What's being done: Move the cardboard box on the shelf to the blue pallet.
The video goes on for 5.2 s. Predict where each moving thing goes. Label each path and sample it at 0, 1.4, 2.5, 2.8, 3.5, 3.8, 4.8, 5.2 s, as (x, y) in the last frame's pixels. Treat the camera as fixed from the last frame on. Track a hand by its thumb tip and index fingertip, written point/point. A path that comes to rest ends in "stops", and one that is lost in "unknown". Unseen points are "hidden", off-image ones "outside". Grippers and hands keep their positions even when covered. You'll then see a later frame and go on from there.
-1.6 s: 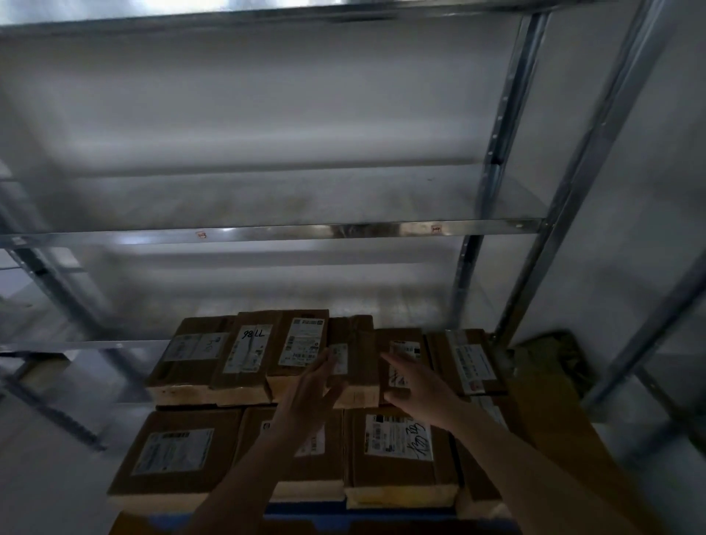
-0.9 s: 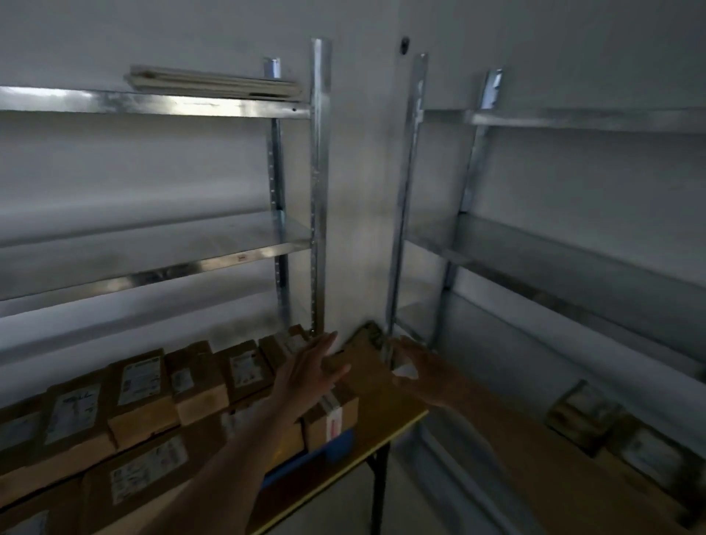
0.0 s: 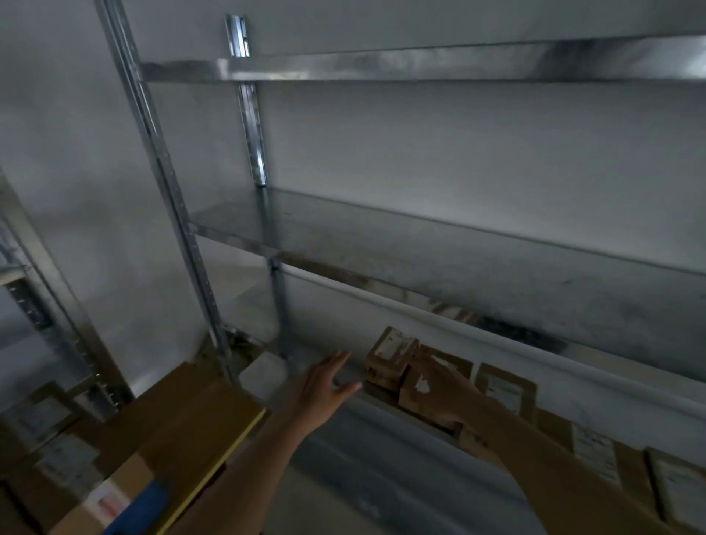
small narrow cardboard box with white label: (392, 356) (389, 357) (346, 341) (285, 347) outside outside outside outside
left hand: (358, 379)/(347, 345) (377, 368)/(381, 348) (340, 352)/(338, 337) (281, 367)/(273, 350) outside outside outside outside
right hand: (405, 390)/(403, 350) (397, 364)/(398, 339) (352, 355)/(350, 331) (296, 363)/(288, 341) outside outside outside outside

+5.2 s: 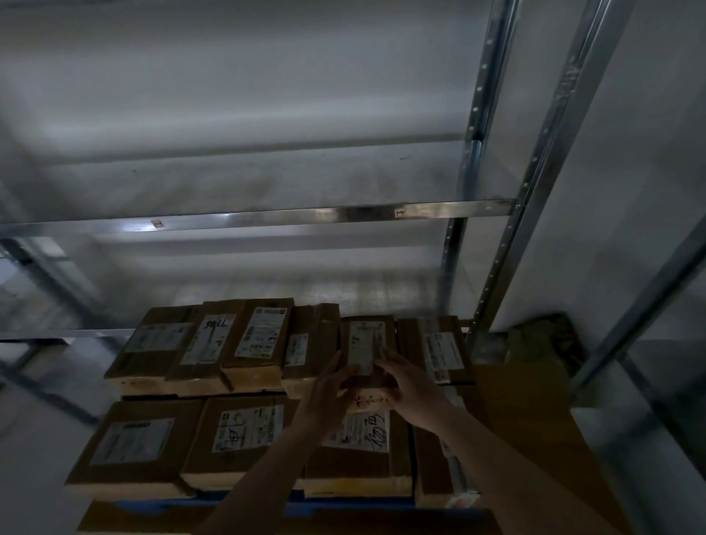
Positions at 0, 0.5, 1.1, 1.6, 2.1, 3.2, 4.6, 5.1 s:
small narrow cardboard box with white label: (367, 359) (367, 351) stops
left hand: (354, 386)/(356, 361) (352, 371)/(353, 347) (353, 369)/(352, 341) (367, 396)/(370, 364) outside/(588, 502) unknown
right hand: (380, 388)/(370, 356) (380, 372)/(373, 343) (378, 366)/(373, 335) (415, 401)/(418, 360) outside unknown

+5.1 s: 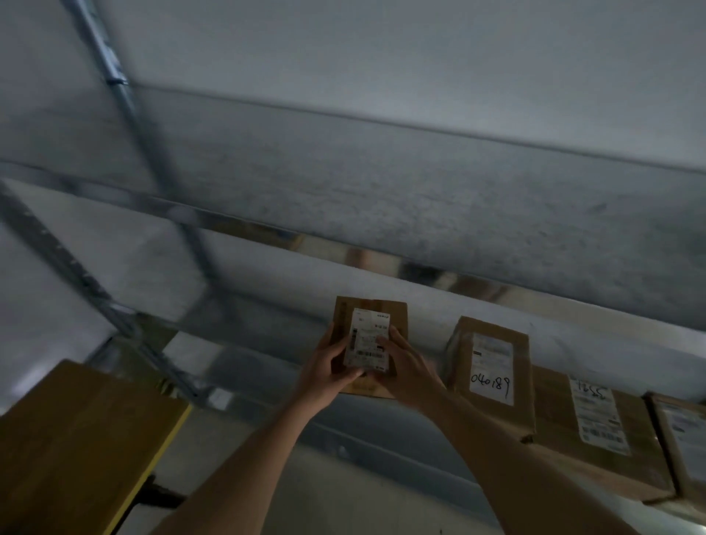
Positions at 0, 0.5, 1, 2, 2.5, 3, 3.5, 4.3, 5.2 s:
cardboard box with barcode label: (370, 344) (270, 351) outside outside outside outside outside outside outside
left hand: (370, 364)/(362, 326) (268, 395)/(245, 343) outside outside outside outside outside outside (199, 476)/(183, 406)
right hand: (368, 369)/(378, 329) (270, 388)/(272, 334) outside outside outside outside outside outside (300, 439)/(308, 375)

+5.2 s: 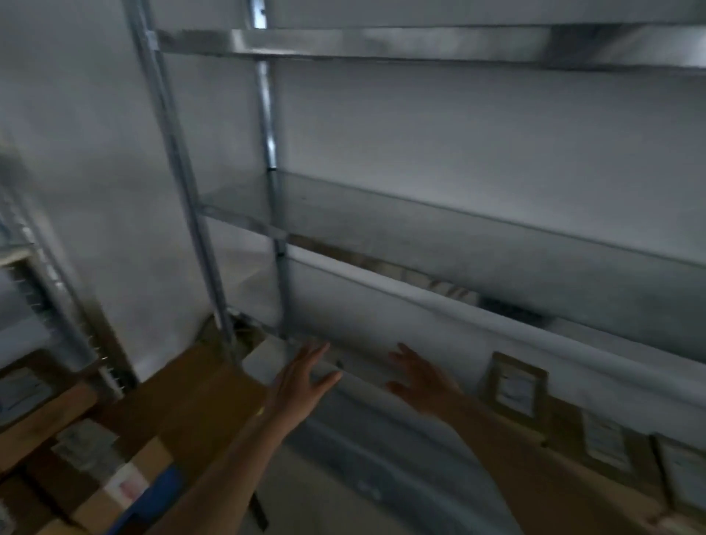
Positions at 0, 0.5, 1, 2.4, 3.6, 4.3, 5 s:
cardboard box marked 040189: (515, 395) (515, 395) (521, 394) (455, 372) hidden hidden hidden
left hand: (346, 371)/(326, 348) (487, 389)/(472, 363) (522, 400)/(517, 378) (460, 391)/(446, 362) unknown
right hand: (388, 380)/(392, 348) (529, 408)/(526, 381) (532, 424)/(530, 394) (463, 396)/(464, 361) unknown

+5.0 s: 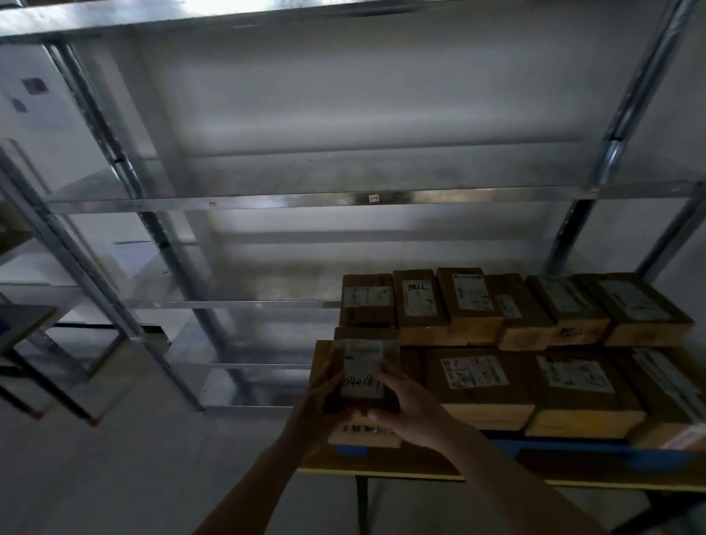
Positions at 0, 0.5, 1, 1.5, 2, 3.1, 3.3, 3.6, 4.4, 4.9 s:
cardboard box marked 040189: (364, 382) (366, 367) (366, 363) (365, 361) stops
left hand: (357, 409)/(354, 368) (358, 396)/(352, 354) (360, 391)/(352, 349) (357, 386)/(350, 346) (357, 381)/(351, 342) (357, 358)/(350, 317) (382, 343)/(366, 304) (466, 363)/(452, 309) unknown
right hand: (368, 411)/(369, 366) (372, 395)/(371, 355) (373, 391)/(372, 351) (374, 386)/(372, 347) (373, 382)/(373, 344) (384, 365)/(385, 334) (421, 358)/(428, 325) (551, 410)/(555, 362) unknown

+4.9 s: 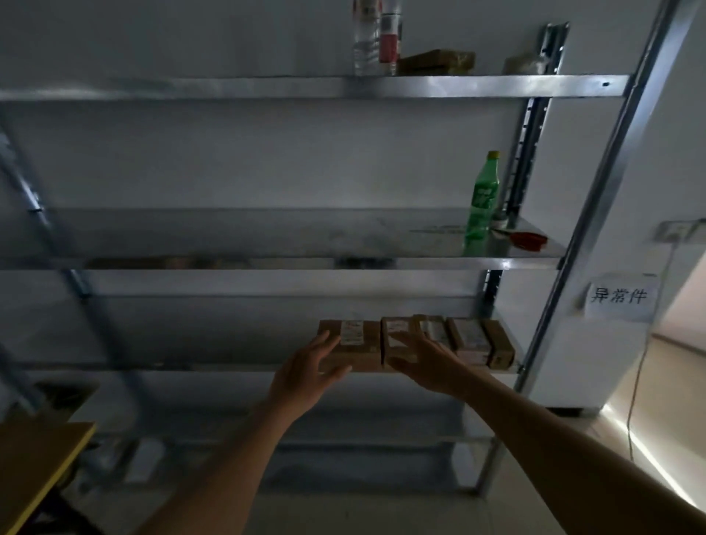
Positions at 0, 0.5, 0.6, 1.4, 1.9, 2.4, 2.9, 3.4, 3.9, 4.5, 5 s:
wide cardboard box marked 1855: (350, 343) (350, 343) (350, 343) (346, 336) (342, 333) (337, 331) (276, 327) (114, 388) outside hidden hidden
left hand: (350, 362)/(336, 331) (332, 337)/(324, 317) (327, 336)/(321, 317) (335, 343)/(331, 332) (330, 339)/(327, 330) (327, 338)/(321, 327) (267, 341)/(254, 324) (103, 425)/(48, 412) unknown
right hand: (391, 356)/(385, 335) (364, 339)/(362, 324) (360, 340)/(360, 322) (361, 343)/(360, 327) (353, 344)/(357, 327) (348, 347)/(352, 324) (291, 337)/(290, 310) (132, 400)/(123, 364) outside unknown

